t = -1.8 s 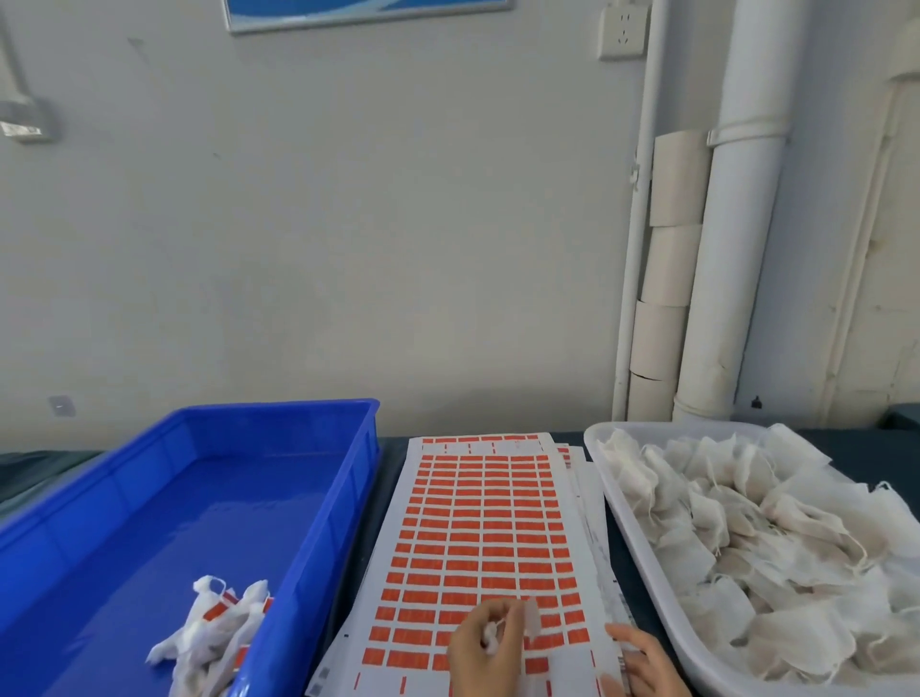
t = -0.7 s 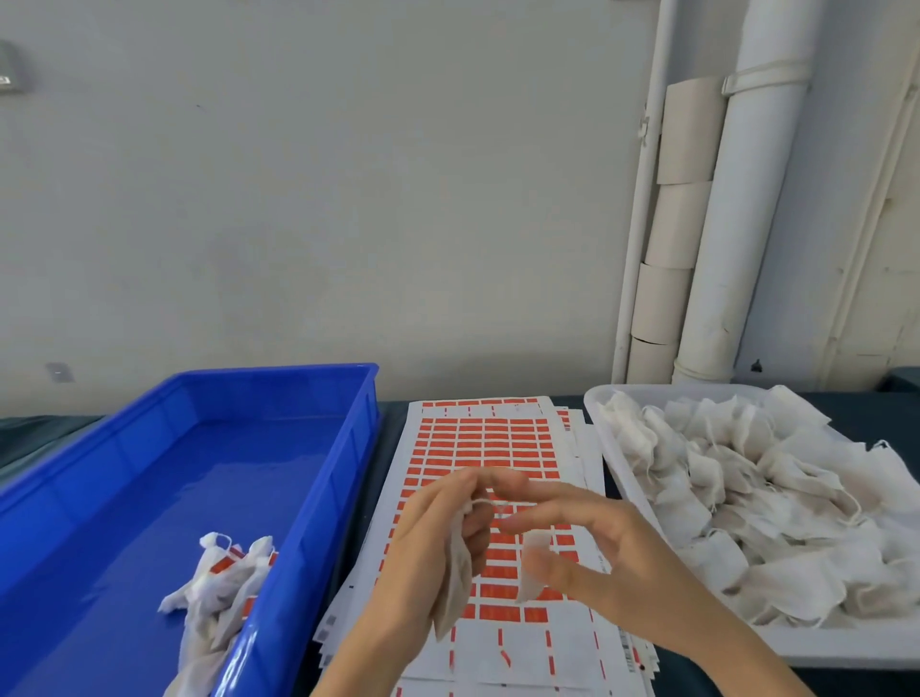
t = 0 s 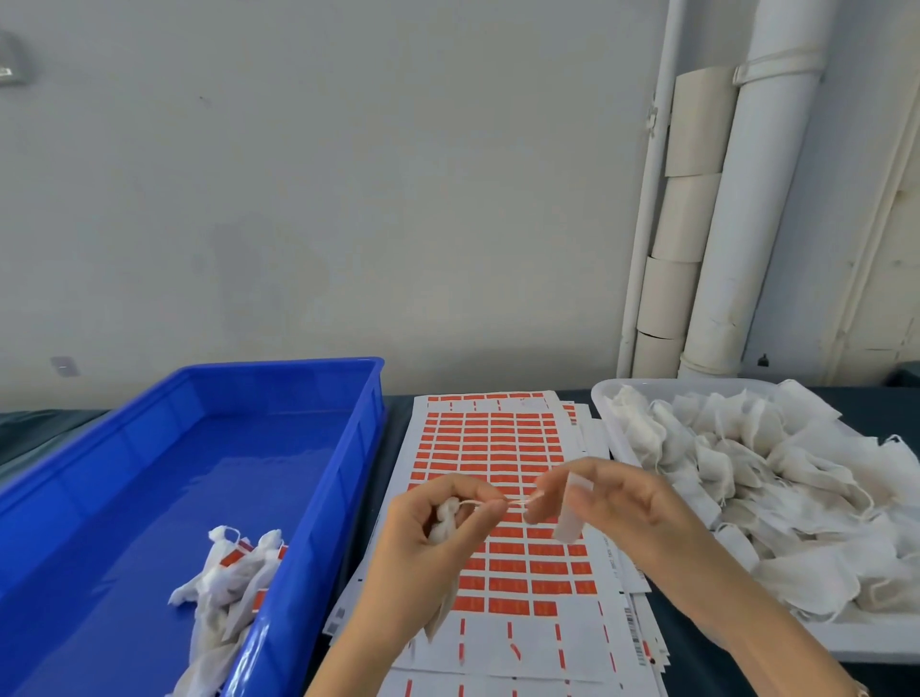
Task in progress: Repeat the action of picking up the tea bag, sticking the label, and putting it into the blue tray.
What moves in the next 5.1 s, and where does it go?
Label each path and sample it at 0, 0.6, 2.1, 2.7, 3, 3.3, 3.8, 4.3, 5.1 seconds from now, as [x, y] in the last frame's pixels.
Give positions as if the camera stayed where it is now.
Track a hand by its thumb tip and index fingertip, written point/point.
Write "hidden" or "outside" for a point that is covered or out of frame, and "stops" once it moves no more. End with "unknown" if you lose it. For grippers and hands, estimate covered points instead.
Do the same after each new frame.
white tea bag: [443, 568] [463, 547] [460, 556] [462, 596] [469, 598] [468, 596] [472, 616] [471, 620] [452, 624]
red sticker label: [572, 507] [537, 508] [524, 538] [516, 535] [521, 532] [524, 534] [530, 543] [524, 541] [530, 556]
left hand: [511, 503]/[513, 500] [545, 534]/[545, 523] [521, 531]/[517, 528] [512, 526]/[509, 529] [521, 522]/[515, 529] [525, 526]/[518, 527] [524, 533]/[524, 549] [521, 535]/[526, 547] [518, 534]/[534, 552]
right hand: [560, 489]/[533, 499] [523, 492]/[518, 479] [510, 539]/[526, 507] [527, 519]/[530, 510] [518, 523]/[527, 520] [517, 515]/[523, 510] [526, 519]/[527, 504] [523, 535]/[524, 494] [541, 548]/[521, 536]

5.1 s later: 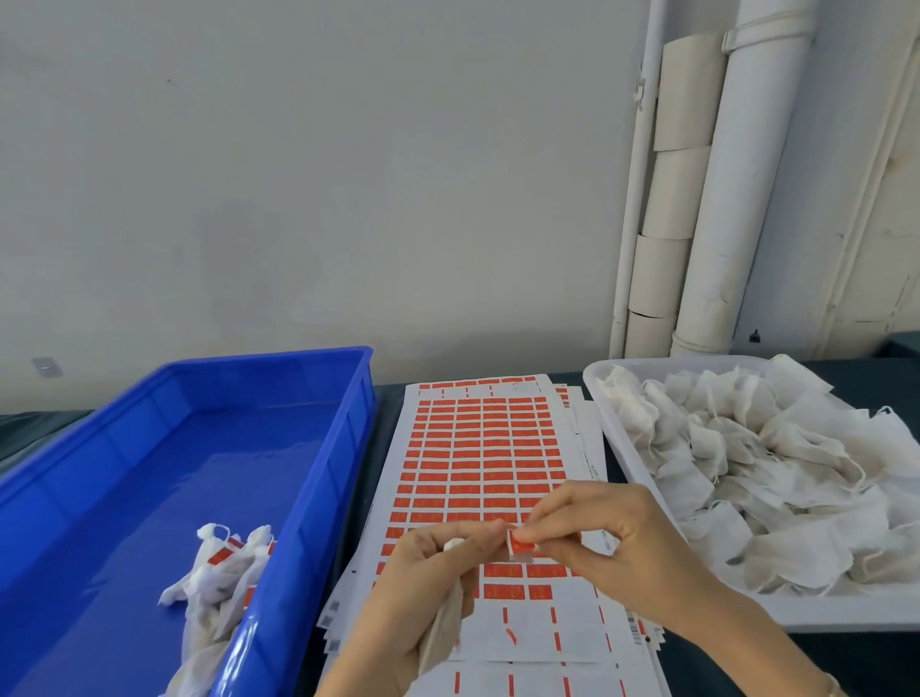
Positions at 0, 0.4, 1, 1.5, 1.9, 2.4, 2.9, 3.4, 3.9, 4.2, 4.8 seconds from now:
white tea bag: [443, 615] [439, 615] [424, 630] outside outside hidden hidden hidden hidden hidden hidden
red sticker label: [520, 543] [510, 538] [487, 524] [242, 568] [229, 565] hidden hidden hidden hidden hidden hidden
white tea bag: hidden hidden hidden hidden hidden hidden hidden [711, 439] [683, 408] [606, 445] [483, 569]
left hand: [508, 522]/[525, 538] [511, 534]/[516, 533] [482, 540]/[478, 531] [177, 572]/[187, 594] [184, 582]/[191, 593] [285, 581]/[287, 552] [688, 464]/[697, 447] [706, 441]/[711, 417] [690, 389]/[671, 395] [618, 412]/[608, 405] [521, 516]/[529, 532]
right hand: [532, 535]/[512, 524] [542, 530]/[513, 528] [488, 515]/[490, 515] [247, 545]/[234, 565] [238, 549]/[206, 553] [371, 540]/[354, 524] [709, 426]/[711, 418] [731, 435]/[724, 448] [713, 388]/[710, 379] [638, 411]/[626, 376] [500, 512]/[492, 509]

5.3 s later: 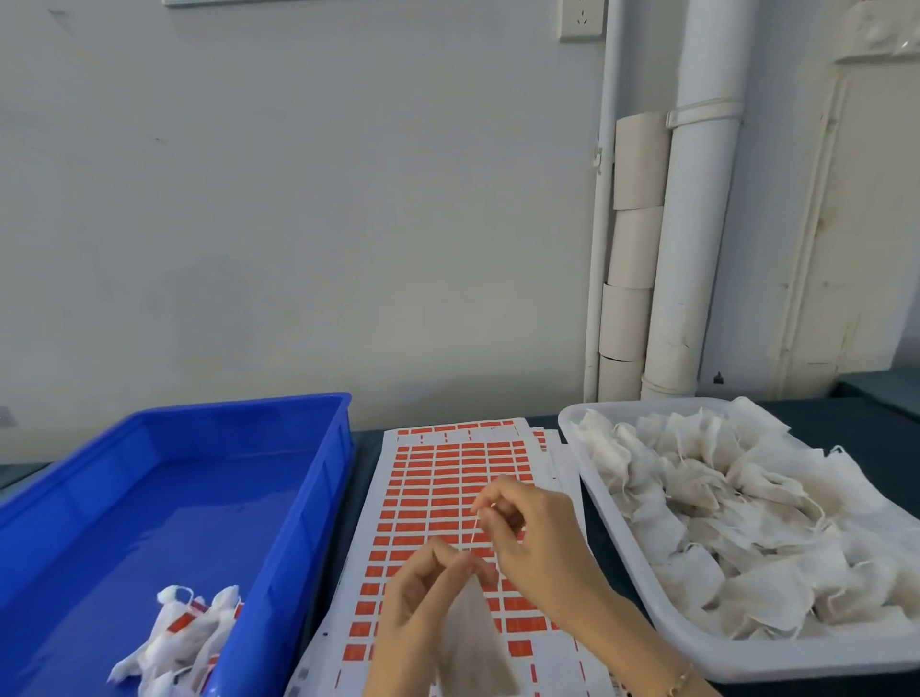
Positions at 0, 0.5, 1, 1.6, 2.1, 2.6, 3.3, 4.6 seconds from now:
white tea bag: [471, 639] [455, 592] [450, 579] [467, 587] [469, 597] [464, 597] [459, 606] [463, 623]
left hand: [480, 552]/[482, 576] [450, 559]/[484, 567] [476, 589]/[478, 566] [461, 563]/[481, 566] [459, 562]/[455, 557] [455, 558]/[455, 570] [474, 572]/[484, 574] [448, 555]/[474, 550]
right hand: [470, 507]/[467, 507] [503, 488]/[504, 485] [468, 600]/[468, 610] [465, 560]/[474, 537] [467, 563]/[470, 561] [462, 567]/[466, 561] [470, 580]/[456, 574] [480, 536]/[480, 536]

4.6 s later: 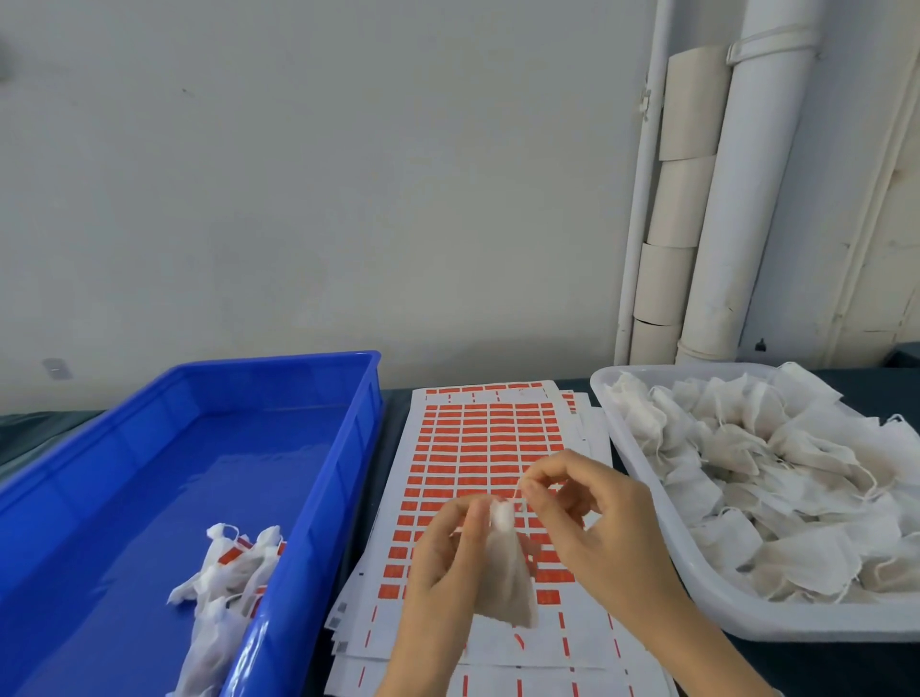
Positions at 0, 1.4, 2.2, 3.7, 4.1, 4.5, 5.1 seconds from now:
white tea bag: [502, 568] [499, 628] [513, 612] [505, 610] [502, 601] [497, 591] [432, 586]
red sticker label: hidden [541, 590] [541, 590] [536, 588] [538, 595] [527, 582] [485, 549]
left hand: [487, 503]/[511, 501] [504, 571]/[523, 575] [555, 591]/[549, 560] [543, 593]/[547, 570] [544, 596]/[549, 583] [537, 584]/[536, 589] [477, 531]/[476, 541]
right hand: [520, 487]/[519, 487] [610, 577]/[613, 556] [580, 608]/[556, 569] [579, 612]/[551, 582] [582, 618]/[561, 583] [584, 615]/[563, 583] [552, 581]/[578, 527]

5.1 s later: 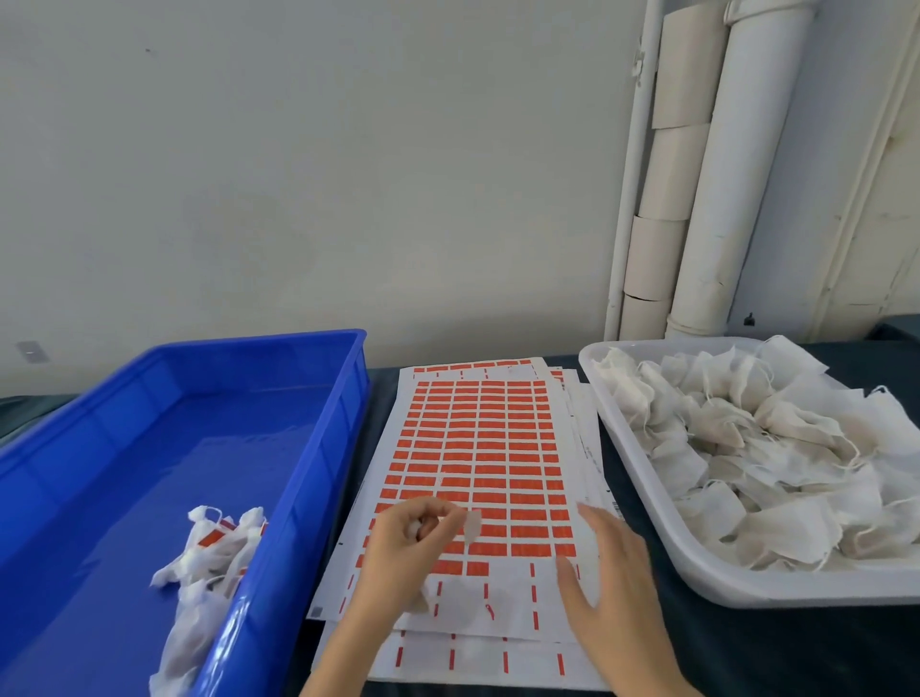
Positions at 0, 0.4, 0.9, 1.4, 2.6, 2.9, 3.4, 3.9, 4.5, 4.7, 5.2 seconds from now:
white tea bag: [418, 563] [427, 587] [416, 637] [407, 589] [416, 587] [416, 588] [411, 589] [411, 589] [405, 628] [400, 627] [397, 618]
red sticker label: [471, 526] [507, 555] [522, 512] [531, 515] [498, 530] [491, 527] [482, 517] [482, 517] [487, 535] [485, 533] [479, 525]
left hand: [463, 508]/[463, 518] [486, 537]/[493, 534] [469, 529]/[489, 558] [457, 531]/[462, 526] [485, 526]/[483, 526] [484, 518]/[485, 523] [473, 513]/[475, 523] [476, 514]/[475, 522] [479, 514]/[493, 526] [475, 518]/[485, 536] [473, 512]/[477, 529]
right hand: [539, 556]/[566, 502] [494, 541]/[497, 510] [508, 499]/[466, 523] [528, 500]/[485, 507] [489, 513]/[488, 509] [493, 515]/[482, 502] [497, 520]/[494, 511] [497, 508]/[490, 481] [500, 519]/[489, 509] [504, 524]/[483, 511] [502, 538]/[481, 537]

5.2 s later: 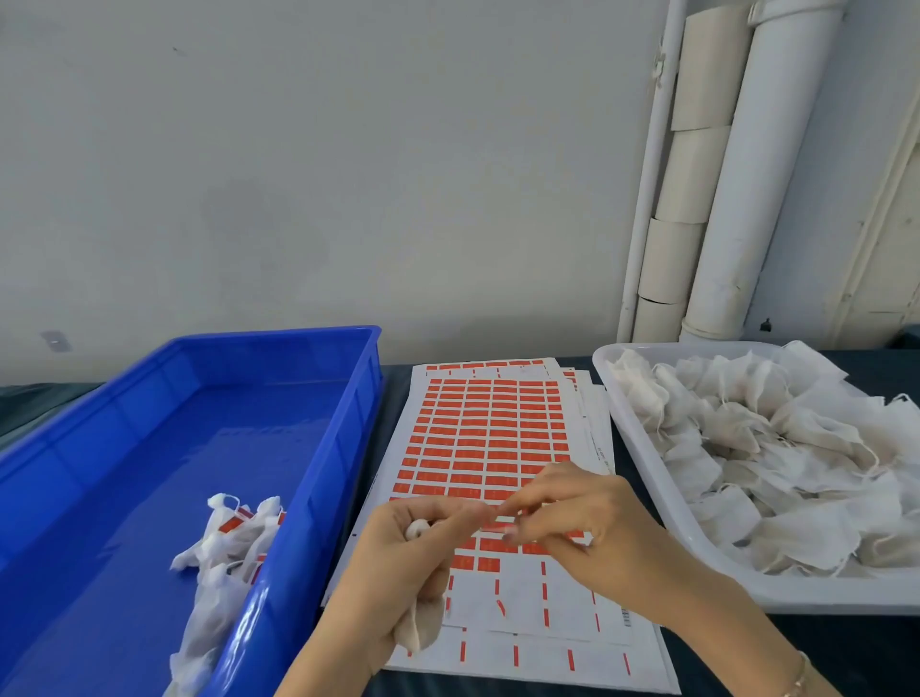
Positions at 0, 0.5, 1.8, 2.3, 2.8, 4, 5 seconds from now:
white tea bag: [418, 604] [417, 592] [219, 584] [192, 592] [188, 552] stops
red sticker label: [497, 517] [476, 518] [319, 481] [259, 511] hidden hidden hidden
white tea bag: hidden hidden hidden hidden hidden [824, 525] [686, 404]
left hand: [490, 506]/[493, 522] [486, 490]/[493, 502] [254, 515]/[272, 501] [242, 490]/[245, 487] [352, 420]/[364, 411] [791, 502]/[799, 503] [663, 357]/[659, 356]
right hand: [517, 533]/[497, 531] [471, 524]/[449, 517] [315, 476]/[306, 463] [246, 498]/[254, 520] [359, 439]/[358, 417] [820, 504]/[808, 508] [735, 370]/[732, 365]

